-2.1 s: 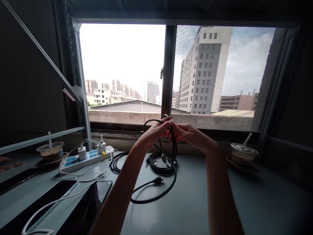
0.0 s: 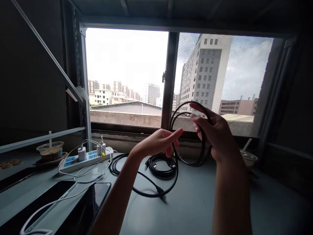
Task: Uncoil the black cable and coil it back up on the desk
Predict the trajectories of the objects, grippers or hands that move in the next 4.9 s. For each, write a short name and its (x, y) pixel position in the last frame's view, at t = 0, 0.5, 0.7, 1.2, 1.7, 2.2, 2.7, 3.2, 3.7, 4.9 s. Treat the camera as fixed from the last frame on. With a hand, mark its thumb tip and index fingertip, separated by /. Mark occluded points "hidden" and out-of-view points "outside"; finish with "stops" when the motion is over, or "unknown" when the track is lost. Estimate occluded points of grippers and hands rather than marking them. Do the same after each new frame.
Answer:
black HDMI cable: (183, 150) (201, 156) (185, 150) (182, 146) (180, 150) (180, 142) (178, 148) (182, 146) (190, 153) (191, 143)
left hand: (185, 132)/(178, 151) (173, 145)/(174, 137) (180, 131)/(174, 114) (179, 129)/(170, 109) (168, 127)/(168, 134) (166, 128)/(157, 116) (159, 123)/(151, 124) (160, 141)/(157, 141) (169, 140)/(164, 147) (150, 127)/(146, 137)
right hand: (191, 115)/(190, 106) (216, 117)/(213, 113) (195, 119)/(189, 112) (190, 116)/(182, 109) (197, 118)/(194, 116) (230, 108)/(227, 107) (221, 111)/(221, 107) (224, 110)/(222, 109) (259, 118)/(256, 114) unknown

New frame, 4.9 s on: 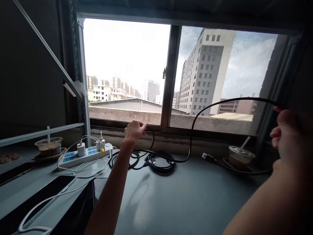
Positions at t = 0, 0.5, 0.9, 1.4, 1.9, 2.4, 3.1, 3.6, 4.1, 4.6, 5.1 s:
black HDMI cable: (191, 140) (201, 146) (191, 155) (180, 153) (187, 134) (179, 139) (197, 128) (192, 122) (196, 113) (175, 121) (162, 125)
left hand: (150, 124)/(146, 133) (162, 125)/(158, 133) (170, 142)/(156, 137) (177, 124)/(164, 124) (172, 117)/(171, 113) (169, 113)/(160, 128) (181, 126)/(180, 135) (187, 139)/(192, 162) (181, 127)/(187, 133) (165, 111)/(163, 110) (160, 107)/(155, 112)

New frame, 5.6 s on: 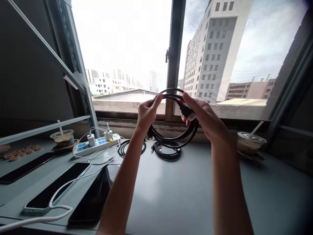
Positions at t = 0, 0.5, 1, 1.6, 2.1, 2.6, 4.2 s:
black HDMI cable: (172, 119) (172, 118) (183, 122) (172, 118) (175, 119) (167, 118) (168, 144)
left hand: (162, 95)/(154, 112) (160, 97)/(156, 110) (173, 124)/(171, 127) (163, 109)/(162, 113) (173, 111)/(167, 115) (163, 99)/(160, 111) (160, 147)/(159, 151)
right hand: (182, 97)/(177, 107) (183, 101)/(183, 94) (193, 106)/(194, 103) (183, 116)/(184, 111) (184, 111)/(183, 107) (177, 110)/(176, 103) unknown

